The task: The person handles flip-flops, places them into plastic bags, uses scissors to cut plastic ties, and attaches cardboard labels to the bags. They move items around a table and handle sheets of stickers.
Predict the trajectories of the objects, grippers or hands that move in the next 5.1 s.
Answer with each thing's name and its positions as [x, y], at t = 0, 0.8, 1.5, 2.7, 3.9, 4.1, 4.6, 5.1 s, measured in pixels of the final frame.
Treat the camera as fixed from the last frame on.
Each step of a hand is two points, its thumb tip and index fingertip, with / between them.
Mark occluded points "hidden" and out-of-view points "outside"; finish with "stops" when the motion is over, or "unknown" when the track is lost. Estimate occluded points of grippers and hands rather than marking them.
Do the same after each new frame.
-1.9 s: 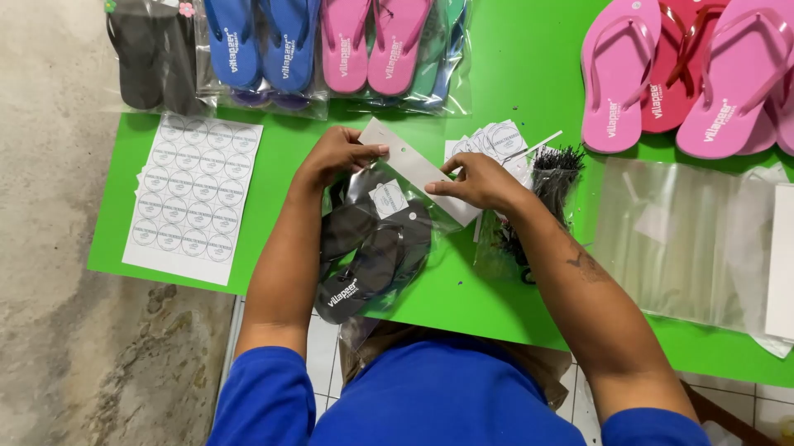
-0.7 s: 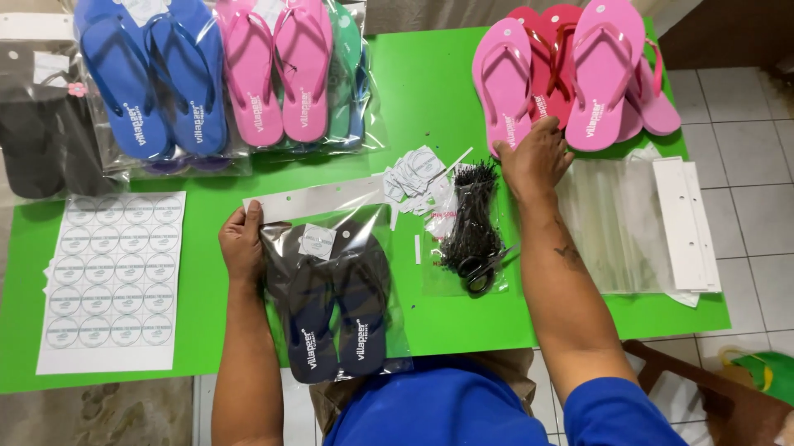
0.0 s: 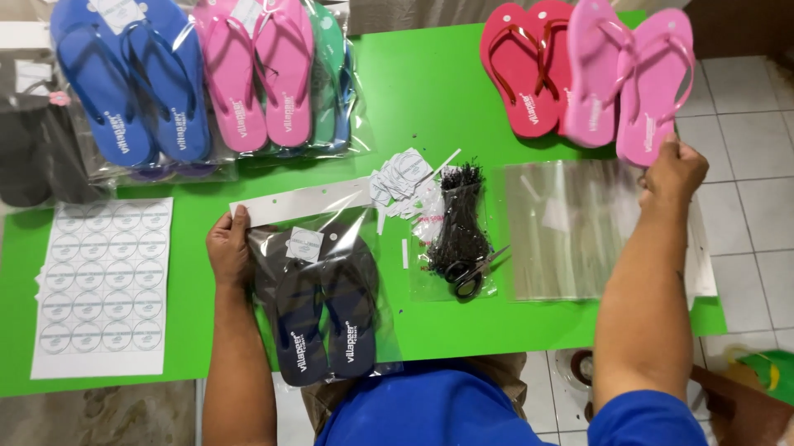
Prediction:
black flip-flops in clear bag with white header: [316, 287] [310, 276] [314, 267] [415, 71] [413, 86] [412, 75] stops
pink flip-flop: [654, 87] [640, 105] stops
left hand: [244, 208]/[256, 213] [240, 215]/[248, 209] [222, 230]/[228, 232] [370, 194]/[361, 175] [421, 203]/[387, 147] [422, 203]/[387, 145] [422, 209]/[383, 149] [407, 200]/[366, 164]
right hand: [674, 132]/[663, 156] [567, 162]/[571, 162] [377, 320]/[372, 283] [452, 113]/[466, 100] [362, 12]/[378, 8] outside [463, 73]/[474, 68] [440, 322]/[438, 304]

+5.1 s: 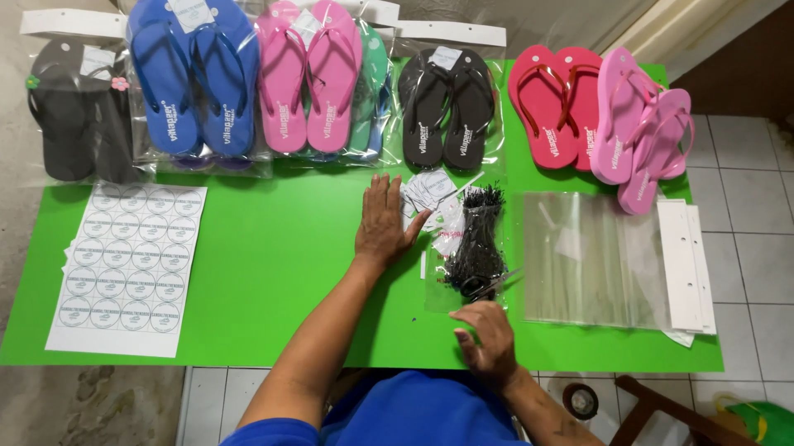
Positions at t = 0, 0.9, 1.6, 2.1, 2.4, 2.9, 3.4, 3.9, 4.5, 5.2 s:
pink flip-flop: [655, 150] [655, 150] [655, 150] [655, 150] [655, 150] [655, 150] [654, 145] [652, 126] [380, 267] [368, 256]
pink flip-flop: [618, 115] [618, 115] [618, 115] [618, 115] [618, 115] [530, 129] [389, 200] [391, 202] [339, 236] [334, 240]
left hand: [432, 215]/[398, 178] [446, 242]/[409, 193] [438, 280]/[404, 232] [433, 278]/[401, 235] [436, 274]/[402, 233] [416, 250]/[415, 228] [405, 222]/[395, 229] [375, 219]/[389, 231] [364, 290]/[365, 270] [332, 289]/[333, 281]
right hand: [456, 334]/[454, 318] [452, 325]/[454, 318] [462, 317]/[460, 318] [611, 250]/[580, 253] [594, 181]/[657, 166] [552, 224]/[552, 193] [615, 167]/[686, 163] [621, 194]/[659, 179] [399, 284]/[392, 272] [391, 280]/[377, 272]

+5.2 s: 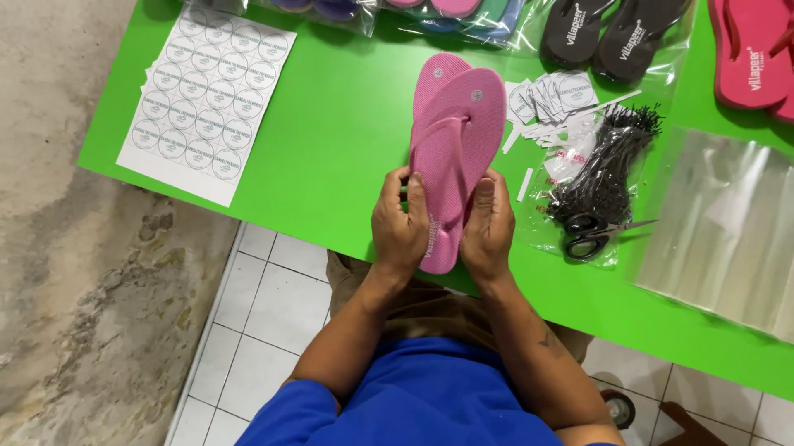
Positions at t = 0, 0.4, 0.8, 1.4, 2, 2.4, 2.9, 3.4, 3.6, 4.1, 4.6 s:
pink flip-flop: [455, 164] [500, 152] [485, 169] [519, 169] [512, 171] [479, 183] [501, 164] [502, 171] [494, 190] [551, 250] [561, 250]
pink flip-flop: [428, 124] [409, 158] [388, 160] [390, 168] [379, 140] [402, 136] [402, 136] [402, 136] [402, 136] [404, 141] [431, 153]
left hand: [413, 177]/[415, 171] [408, 175]/[425, 175] [375, 181]/[428, 164] [353, 192]/[432, 171] [356, 140]/[347, 147] [418, 145]/[416, 134] [478, 92]/[441, 67] [466, 107]/[462, 99] [454, 134]/[450, 126] [425, 147]/[374, 89] [411, 131]/[428, 106]
right hand: [489, 184]/[469, 175] [521, 194]/[528, 167] [516, 191]/[484, 169] [523, 212]/[465, 171] [527, 205]/[458, 168] [499, 200]/[454, 196] [546, 142]/[500, 215] [544, 200]/[484, 205] [544, 204]/[498, 232] [569, 258]/[521, 268] [575, 267]/[520, 263]

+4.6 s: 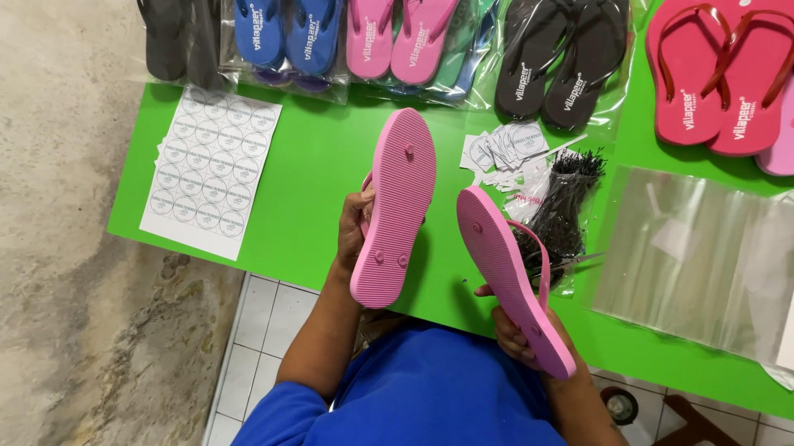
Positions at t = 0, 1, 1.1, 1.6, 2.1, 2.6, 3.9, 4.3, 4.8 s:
pink flip-flop: [514, 281] [503, 276] [502, 277] [468, 240] [440, 206] [431, 170] stops
pink flip-flop: [393, 207] [380, 200] [378, 200] [369, 209] [379, 220] [408, 253] [420, 247] [428, 227] [430, 208]
black-handled scissors: [562, 264] [562, 264] [562, 264] [562, 264] [562, 264] [562, 264] [558, 270] [571, 283] [567, 287]
left hand: [371, 194]/[387, 167] [361, 191]/[355, 161] [358, 192]/[352, 162] [388, 202]/[334, 170] [385, 203]/[347, 172] [418, 269]/[400, 231] [397, 214]/[406, 234] [396, 185]/[427, 182] [367, 178]/[446, 158]
right hand: [524, 297]/[481, 294] [514, 306]/[474, 291] [510, 307]/[473, 292] [487, 252]/[473, 251] [444, 248]/[473, 216] [435, 231]/[429, 215] [532, 288]/[542, 285] [566, 308]/[571, 306] [581, 300]/[554, 311]

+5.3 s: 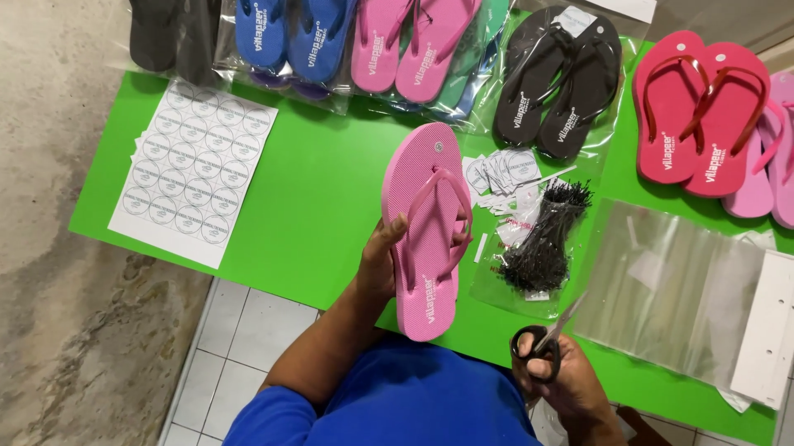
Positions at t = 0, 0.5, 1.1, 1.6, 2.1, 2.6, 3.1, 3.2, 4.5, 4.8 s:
pink flip-flop: [424, 230] [429, 250] [432, 244] [442, 250] [440, 256] [440, 260] [438, 266] [438, 266] [435, 265] [431, 265]
black-handled scissors: [545, 342] [511, 320] [521, 301] [518, 285] [518, 285] [520, 275] [514, 277] [514, 276] [506, 276] [508, 276]
left hand: [405, 219]/[449, 177] [419, 230]/[454, 232] [441, 250]/[452, 217] [459, 266]/[459, 213] [451, 268]/[454, 230] [442, 249]/[457, 242] [437, 238]/[461, 235] [441, 240]/[467, 237] [439, 251]/[453, 241] [442, 241]/[460, 246]
right hand: [529, 366]/[522, 353] [520, 336]/[502, 346] [524, 321]/[513, 331] [514, 301]/[518, 324] [512, 299]/[518, 327] [538, 281]/[532, 323] [530, 278]/[529, 322] [530, 279]/[529, 324] [508, 279]/[516, 321] [502, 285]/[520, 317]

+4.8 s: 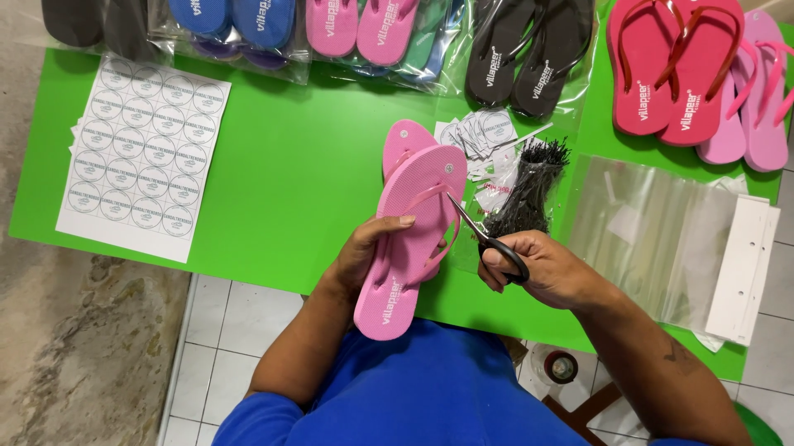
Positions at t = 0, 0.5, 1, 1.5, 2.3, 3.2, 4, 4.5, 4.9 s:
pink flip-flop: [409, 239] [415, 228] [447, 225] [444, 256] [447, 218] [418, 194] [418, 263] [424, 265] [426, 266]
black-handled scissors: [489, 244] [504, 233] [486, 198] [475, 211] [603, 220] [431, 269] [480, 290] [483, 280] [482, 281]
left hand: [419, 213]/[438, 217] [413, 215]/[426, 202] [429, 207]/[416, 177] [433, 210]/[440, 196] [394, 228]/[396, 227] [409, 230]/[404, 225] [418, 234]/[414, 234] [429, 235]/[427, 237] [432, 236]/[428, 236]
right hand: [484, 253]/[504, 284] [493, 248]/[493, 266] [444, 222]/[472, 195] [443, 236]/[466, 206] [576, 239]/[527, 223] [421, 287]/[448, 301] [489, 300]/[497, 335] [484, 290]/[501, 328] [480, 292]/[502, 323]

